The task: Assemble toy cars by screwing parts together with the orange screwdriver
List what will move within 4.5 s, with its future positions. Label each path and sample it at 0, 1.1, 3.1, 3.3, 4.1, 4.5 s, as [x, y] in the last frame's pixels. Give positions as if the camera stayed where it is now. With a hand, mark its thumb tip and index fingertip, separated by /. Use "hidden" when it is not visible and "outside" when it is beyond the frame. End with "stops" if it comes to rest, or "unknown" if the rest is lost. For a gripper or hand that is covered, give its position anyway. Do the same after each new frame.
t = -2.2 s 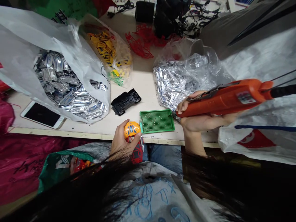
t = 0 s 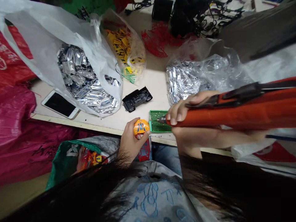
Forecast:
orange electric screwdriver: [231, 112] [240, 108] [235, 122] [236, 123] [223, 103] [189, 89]
left hand: [147, 130]/[140, 119] [146, 130]/[139, 119] [157, 128]/[156, 127] [155, 129]/[155, 128] [149, 140]/[144, 125] [149, 144]/[145, 127]
right hand: [270, 109]/[198, 105] [271, 115]/[202, 101] [256, 129]/[207, 117] [281, 128]/[210, 114] [251, 103]/[178, 101] [206, 91]/[146, 101]

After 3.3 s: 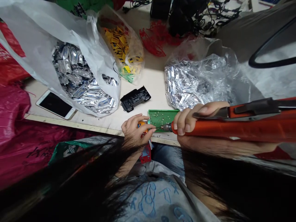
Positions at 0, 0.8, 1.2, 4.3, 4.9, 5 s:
orange electric screwdriver: [234, 122] [221, 103] [187, 88] [239, 63] stops
orange and red toy car body: [145, 139] [142, 139] [142, 139] [140, 176] [141, 170] [141, 169]
left hand: [154, 129]/[154, 128] [148, 141]/[143, 125] [148, 144]/[143, 127] [149, 178]/[154, 169] unknown
right hand: [280, 129]/[209, 114] [251, 104]/[177, 102] [205, 91]/[145, 101] [157, 164]/[144, 162] unknown

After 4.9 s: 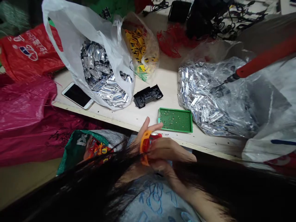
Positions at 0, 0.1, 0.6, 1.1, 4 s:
orange electric screwdriver: [261, 62] [261, 62] [261, 62] [261, 62] [224, 109]

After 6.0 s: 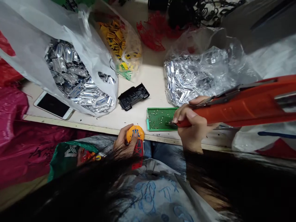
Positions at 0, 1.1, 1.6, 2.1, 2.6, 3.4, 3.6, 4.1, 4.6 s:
orange electric screwdriver: [236, 107] [226, 99] [224, 114] [219, 121] [218, 124] [218, 126] [217, 127] [208, 132] [203, 138]
orange and red toy car body: hidden [136, 143] [138, 145] [139, 145] [142, 152] [141, 147] stops
right hand: [185, 111]/[193, 103] [178, 105]/[184, 99] [183, 115]/[192, 106] [171, 125]/[175, 121] [175, 133]/[182, 121] [187, 130]/[195, 120] [185, 132]/[194, 122] [173, 133]/[180, 120] [164, 135]/[175, 128]

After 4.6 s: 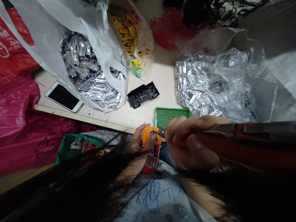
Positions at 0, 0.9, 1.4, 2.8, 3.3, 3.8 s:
orange electric screwdriver: [236, 143] [241, 133] [244, 143] [227, 148] [207, 126] [195, 112]
orange and red toy car body: [151, 147] [146, 143] [148, 145] stops
left hand: [156, 135]/[150, 127] [150, 138]/[153, 137] [152, 136]/[142, 122] [152, 134]/[146, 126] [151, 135]/[148, 128] [150, 134]/[148, 128]
right hand: [187, 136]/[199, 130] [200, 144]/[213, 131] [203, 144]/[217, 134] [174, 137]/[183, 129] unknown

